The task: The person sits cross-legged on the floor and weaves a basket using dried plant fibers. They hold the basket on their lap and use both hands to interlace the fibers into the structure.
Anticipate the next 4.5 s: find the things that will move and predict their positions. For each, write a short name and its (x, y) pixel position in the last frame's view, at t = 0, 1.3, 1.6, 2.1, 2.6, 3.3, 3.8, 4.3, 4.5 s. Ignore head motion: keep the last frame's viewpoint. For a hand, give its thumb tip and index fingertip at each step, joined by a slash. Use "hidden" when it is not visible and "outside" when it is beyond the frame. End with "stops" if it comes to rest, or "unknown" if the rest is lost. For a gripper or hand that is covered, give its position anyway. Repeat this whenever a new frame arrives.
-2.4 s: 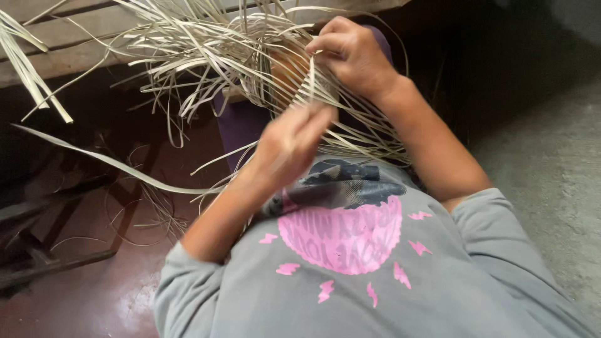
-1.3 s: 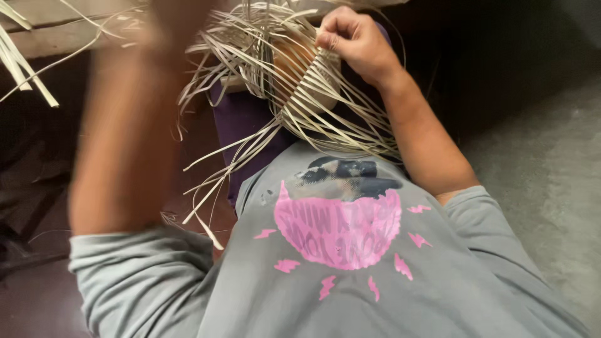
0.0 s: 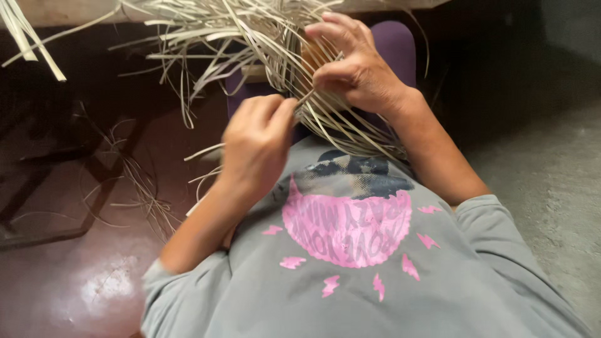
left hand: (291, 114)/(291, 105) (299, 102)/(295, 103) (302, 102)/(295, 101) (300, 101)/(296, 102) (302, 103)/(298, 108) (297, 102)/(292, 107) (297, 100)/(295, 98) (301, 98)/(296, 101) (309, 100)/(304, 97)
right hand: (315, 83)/(315, 85) (346, 46)/(349, 69) (333, 76)/(336, 78) (338, 91)/(347, 88) (377, 28)/(359, 32) outside (301, 93)/(294, 89) (296, 85)/(302, 87) (314, 147)/(322, 151)

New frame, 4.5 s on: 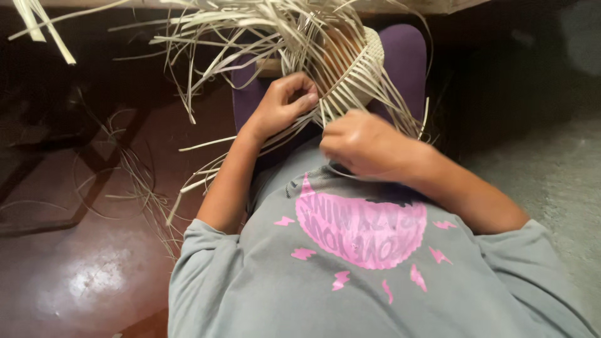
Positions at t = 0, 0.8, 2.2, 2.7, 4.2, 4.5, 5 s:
left hand: (320, 99)/(315, 97) (324, 98)/(313, 104) (327, 97)/(318, 108) (328, 98)/(315, 106) (332, 95)/(322, 52) (334, 95)/(326, 42) (333, 92)/(319, 46)
right hand: (324, 148)/(331, 152) (368, 57)/(378, 77) (337, 74)/(337, 67) (325, 71)/(328, 68) (332, 59)/(336, 71) (353, 137)/(353, 135) (349, 98)/(351, 103)

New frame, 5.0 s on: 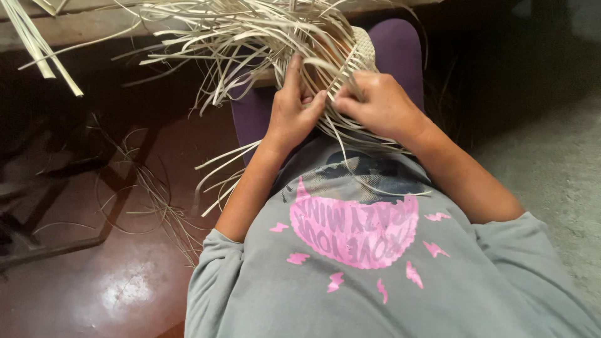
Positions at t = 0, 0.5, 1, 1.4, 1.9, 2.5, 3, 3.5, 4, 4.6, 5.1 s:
left hand: (323, 95)/(303, 51) (324, 94)/(316, 61) (323, 95)/(311, 59) (327, 92)/(312, 50) (325, 90)/(290, 50) (328, 88)/(316, 58) (326, 87)/(316, 55) (327, 87)/(309, 68) (329, 83)/(312, 58) (328, 81)/(310, 47) (327, 78)/(310, 40)
right hand: (338, 100)/(341, 104) (333, 79)/(328, 73) (329, 76)/(325, 76) (327, 65)/(333, 66) (341, 102)/(346, 97) (324, 61)/(338, 59) (336, 78)/(340, 81) (351, 116)/(369, 110) (314, 65)/(317, 61) (336, 57)/(348, 60) (346, 83)/(349, 83)

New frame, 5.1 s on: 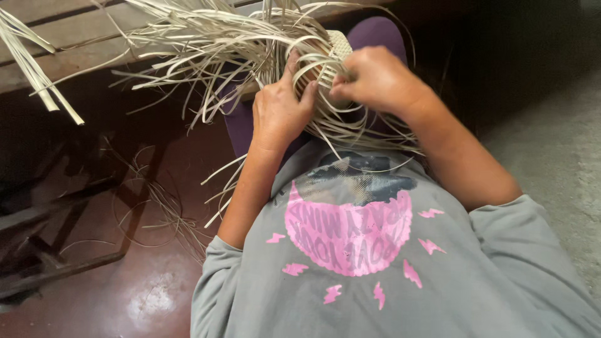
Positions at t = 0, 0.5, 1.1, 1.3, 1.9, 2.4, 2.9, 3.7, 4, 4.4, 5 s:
left hand: (316, 82)/(296, 46) (317, 82)/(302, 63) (316, 79)/(301, 42) (320, 77)/(302, 53) (233, 33)/(233, 29) (263, 105)/(262, 109) (318, 74)/(280, 47) (317, 75)/(296, 43) (314, 79)/(301, 41) (320, 79)/(298, 34) (316, 76)/(294, 31)
right hand: (335, 85)/(338, 85) (306, 51)/(318, 43) (319, 58)/(325, 55) (339, 97)/(343, 86) (419, 116)/(401, 102) (393, 59)/(384, 62) (328, 54)/(336, 64) (335, 68)/(337, 59) (328, 87)/(331, 88) (305, 55)/(304, 47) (331, 66)/(335, 65)

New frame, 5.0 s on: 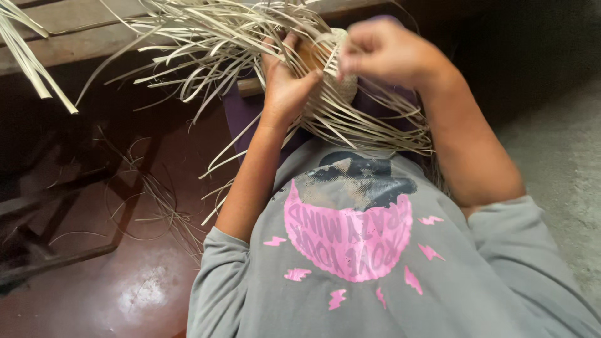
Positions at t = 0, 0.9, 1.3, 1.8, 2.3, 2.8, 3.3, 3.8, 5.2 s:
left hand: (320, 73)/(299, 26) (321, 69)/(315, 33) (324, 69)/(302, 28) (323, 64)/(310, 26) (316, 66)/(321, 28) (321, 67)/(315, 27) (324, 64)/(319, 13) (323, 66)/(307, 14) (321, 59)/(313, 24)
right hand: (337, 64)/(341, 63) (317, 52)/(319, 57) (322, 55)/(321, 52) (344, 86)/(347, 81) (343, 72)/(345, 76) (335, 69)/(339, 68) (331, 50)/(324, 43) (328, 33)/(327, 29) (327, 45)/(321, 37)

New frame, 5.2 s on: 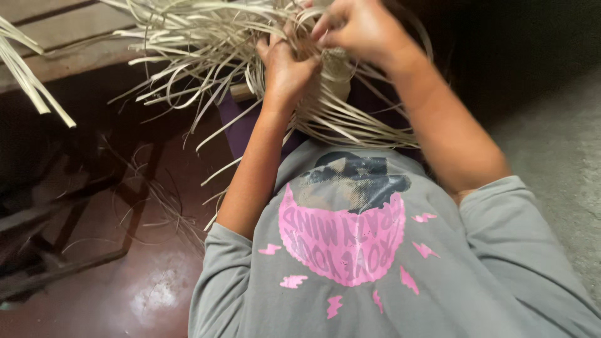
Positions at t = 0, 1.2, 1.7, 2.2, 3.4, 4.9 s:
left hand: (314, 57)/(305, 22) (321, 51)/(294, 7) (317, 57)/outside (313, 46)/(289, 1) (323, 50)/outside (320, 41)/(298, 34)
right hand: (320, 43)/(313, 35) (321, 41)/(316, 43) (317, 38)/(317, 39) (338, 52)/(334, 43) (320, 39)/(324, 37) (339, 40)/(340, 16)

